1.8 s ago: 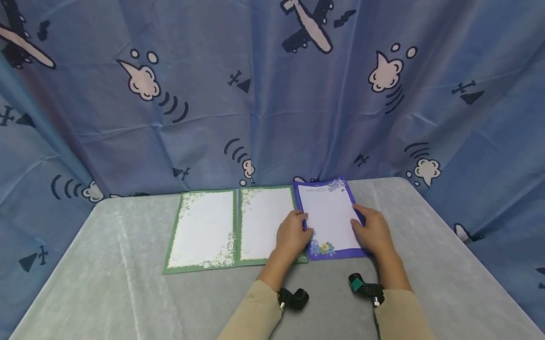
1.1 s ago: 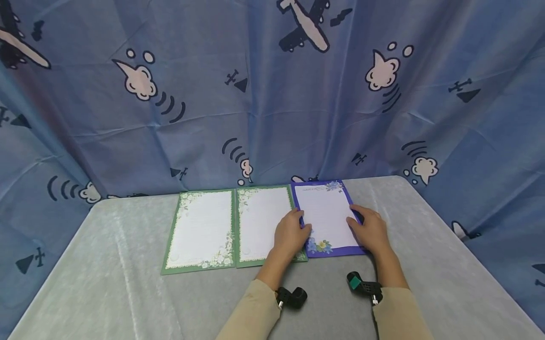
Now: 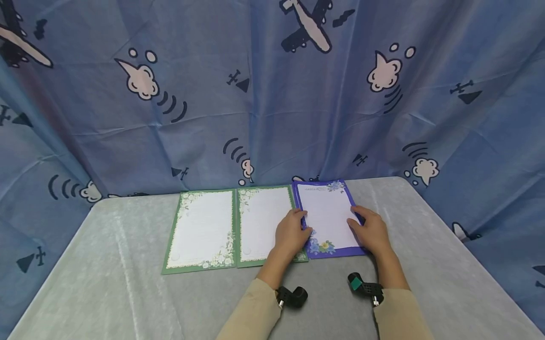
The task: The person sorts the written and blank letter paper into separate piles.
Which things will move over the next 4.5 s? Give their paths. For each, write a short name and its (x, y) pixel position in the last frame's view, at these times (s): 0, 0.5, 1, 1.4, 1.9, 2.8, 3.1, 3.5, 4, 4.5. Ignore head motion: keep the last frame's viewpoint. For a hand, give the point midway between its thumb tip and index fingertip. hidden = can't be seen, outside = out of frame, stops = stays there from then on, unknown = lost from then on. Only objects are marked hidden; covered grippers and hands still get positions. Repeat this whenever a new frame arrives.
left hand: (317, 219) (317, 218) (318, 220) (319, 220) (322, 214) (260, 214) (255, 215) (256, 220) stops
right hand: (360, 213) (356, 212) (355, 211) (354, 211) (353, 210) (322, 203) (309, 209) (303, 216) (301, 218) (301, 220)

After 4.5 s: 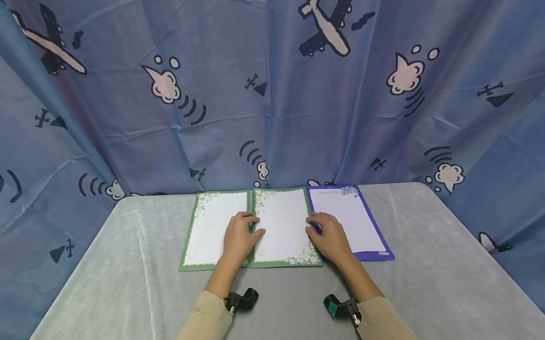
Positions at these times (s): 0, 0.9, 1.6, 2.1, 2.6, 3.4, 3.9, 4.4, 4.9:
green-bordered letter paper: (283, 226) (283, 225) (283, 224) (283, 224) (284, 221) (287, 212) (288, 216) (287, 210) (279, 204)
left hand: (272, 224) (272, 224) (268, 217) (268, 215) (270, 215) (275, 205) (275, 204) (269, 201) (258, 195)
right hand: (315, 224) (317, 222) (318, 220) (317, 221) (319, 220) (322, 211) (327, 205) (325, 202) (320, 197)

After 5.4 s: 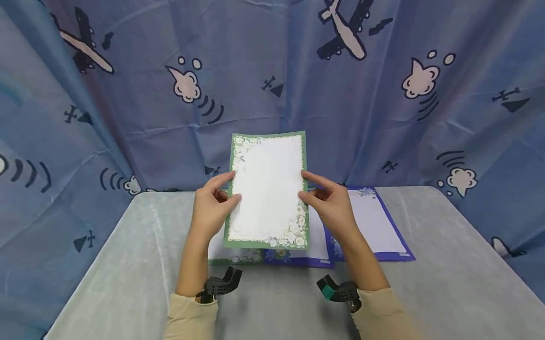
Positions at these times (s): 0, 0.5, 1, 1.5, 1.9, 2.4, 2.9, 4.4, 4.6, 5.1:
green-bordered letter paper: (268, 190) (242, 184) (232, 192) (230, 206) (230, 215) (232, 222) stops
left hand: (247, 184) (220, 181) (211, 187) (213, 197) (214, 205) (217, 213) (218, 218) (218, 219) (218, 216) (248, 208)
right hand: (310, 183) (284, 177) (272, 188) (266, 201) (264, 210) (265, 216) (265, 218) (264, 219) (265, 216) (282, 211)

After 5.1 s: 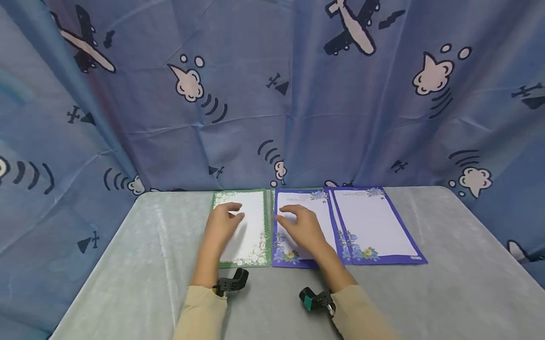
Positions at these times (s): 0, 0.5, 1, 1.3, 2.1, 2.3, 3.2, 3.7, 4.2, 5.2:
purple-bordered letter paper: (305, 227) (305, 227) (304, 227) (304, 227) (304, 224) (302, 222) (306, 219) (312, 215) (332, 209) (388, 209)
left hand: (252, 209) (285, 219) (288, 222) (289, 224) (289, 223) (289, 222) (291, 215) (295, 208) (311, 197) (365, 201)
right hand: (288, 213) (326, 216) (335, 220) (335, 221) (334, 218) (333, 216) (339, 209) (348, 204) (370, 192) (423, 197)

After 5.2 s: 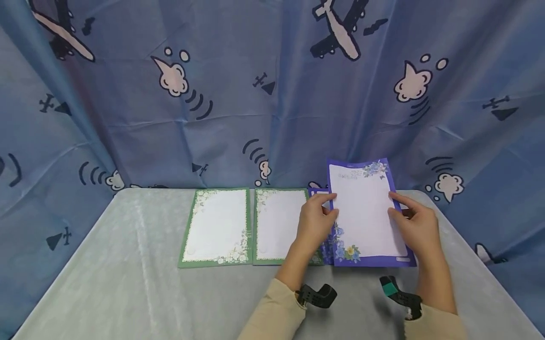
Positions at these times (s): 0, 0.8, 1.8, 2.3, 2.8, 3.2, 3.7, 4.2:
purple-bordered letter paper: (367, 211) (352, 225) stops
left hand: (346, 202) (333, 220) (330, 222) (331, 221) (336, 224) (338, 223) (305, 220) (271, 217)
right hand: (400, 200) (383, 216) (377, 219) (376, 219) (375, 220) (374, 219) (349, 209) (317, 221)

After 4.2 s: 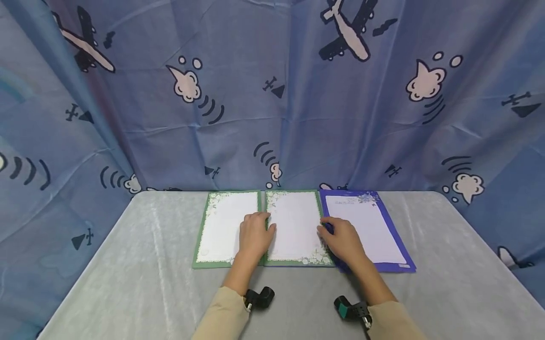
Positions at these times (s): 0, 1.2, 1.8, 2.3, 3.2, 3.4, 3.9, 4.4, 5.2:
green-bordered letter paper: (295, 227) (296, 227) (295, 229) (284, 216) (237, 210) (236, 213) (233, 223) stops
left hand: (282, 219) (283, 221) (281, 214) (265, 204) (219, 200) (218, 206) (218, 216) (218, 220) (216, 221)
right hand: (328, 222) (328, 221) (328, 222) (323, 212) (278, 204) (273, 206) (268, 217) (267, 221) (264, 226)

